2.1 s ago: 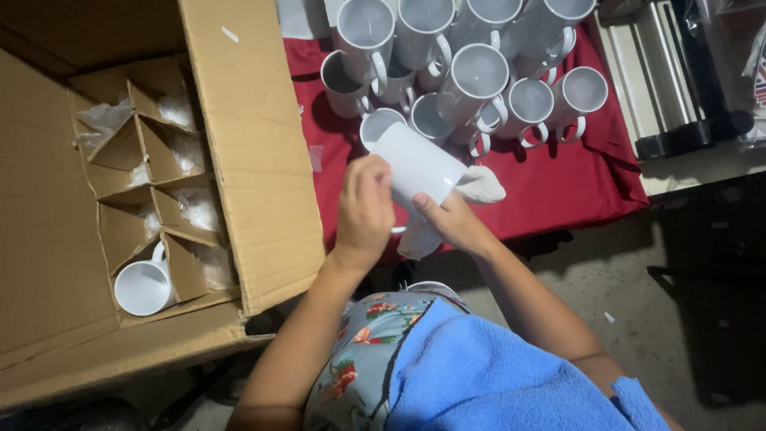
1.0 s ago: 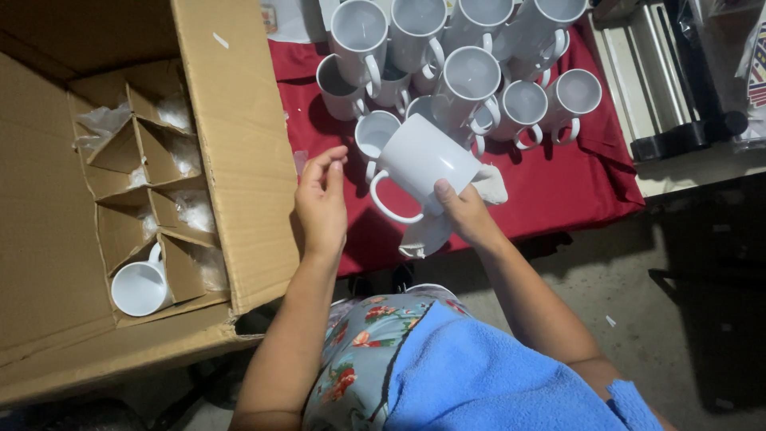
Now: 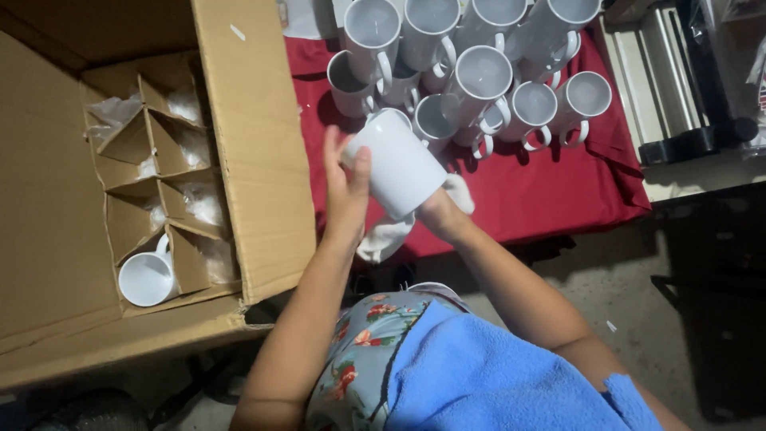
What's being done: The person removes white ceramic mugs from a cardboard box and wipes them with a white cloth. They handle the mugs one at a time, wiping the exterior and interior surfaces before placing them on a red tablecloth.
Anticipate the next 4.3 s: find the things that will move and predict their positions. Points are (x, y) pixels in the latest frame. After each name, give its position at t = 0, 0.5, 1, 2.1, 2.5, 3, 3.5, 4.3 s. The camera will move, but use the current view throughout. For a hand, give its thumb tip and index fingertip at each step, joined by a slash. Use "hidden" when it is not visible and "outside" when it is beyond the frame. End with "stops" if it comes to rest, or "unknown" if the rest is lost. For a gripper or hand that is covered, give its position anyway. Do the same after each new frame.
white ceramic mug: (396, 164) (398, 167) (399, 168) (421, 171) (393, 160) (398, 162) (527, 167) (528, 98)
white cloth: (401, 225) (394, 236) (398, 234) (445, 217) (464, 196) (442, 201) stops
left hand: (362, 155)/(338, 128) (363, 166)/(356, 129) (385, 165)/(362, 137) (402, 190)/(375, 145) (371, 179)/(362, 150) (350, 180)/(374, 168) (481, 193)/(472, 147) (465, 194)/(466, 179)
right hand: (432, 208)/(393, 166) (473, 177)/(398, 154) (477, 170)/(401, 150) (469, 148)/(428, 150) (516, 138)/(464, 141) (438, 174)/(434, 179) (568, 163)/(561, 152) (555, 68)/(557, 73)

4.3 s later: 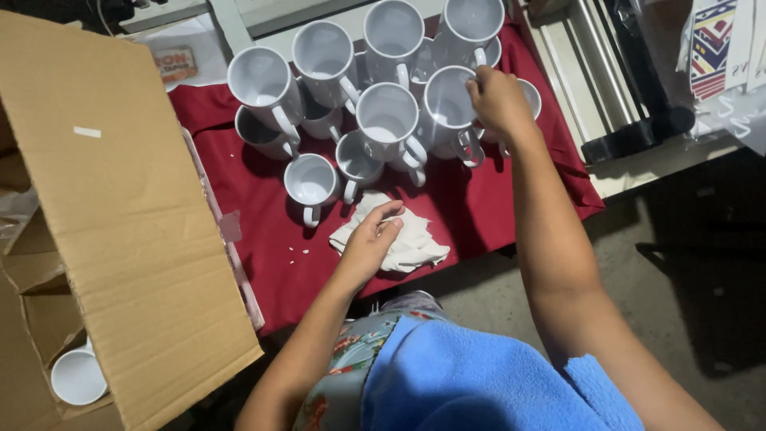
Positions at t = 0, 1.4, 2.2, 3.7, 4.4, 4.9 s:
white ceramic mug: (452, 111) hidden hidden (408, 99) stops
white ceramic mug: (80, 376) (80, 376) (110, 334) (1, 280) (219, 241) (192, 251)
left hand: (399, 223)/(401, 205) (121, 271)/(112, 267) (132, 284)/(127, 279) (245, 320)/(132, 231) (297, 258)/(271, 219) (262, 267)/(249, 216)
right hand: (469, 81)/(474, 84) outside (32, 212)/(46, 186) (185, 261)/(217, 179) (317, 212)/(304, 188) (308, 220)/(300, 211)

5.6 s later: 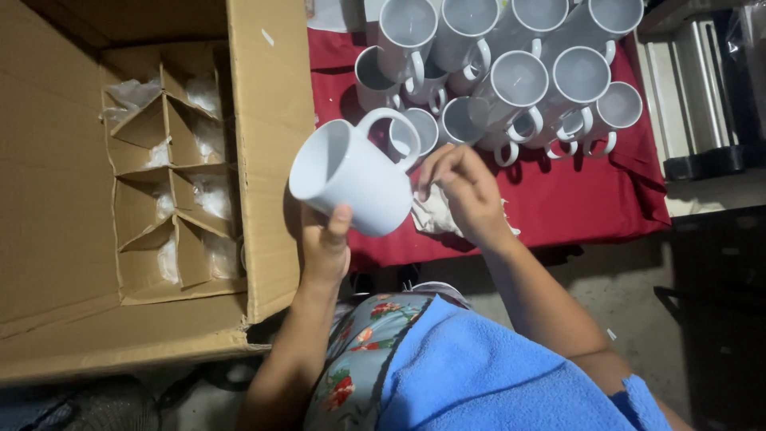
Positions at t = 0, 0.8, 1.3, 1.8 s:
white cloth: (443, 211) (445, 201) (456, 199) (451, 194)
white ceramic mug: (352, 178) (350, 174) (357, 171) (367, 170)
left hand: (350, 210)/(331, 169) (303, 182)/(365, 161) (317, 184)/(355, 162) (341, 193)/(376, 173)
right hand: (437, 180)/(438, 177) (455, 188)/(453, 195) (500, 194)/(506, 199) (440, 235)/(445, 207)

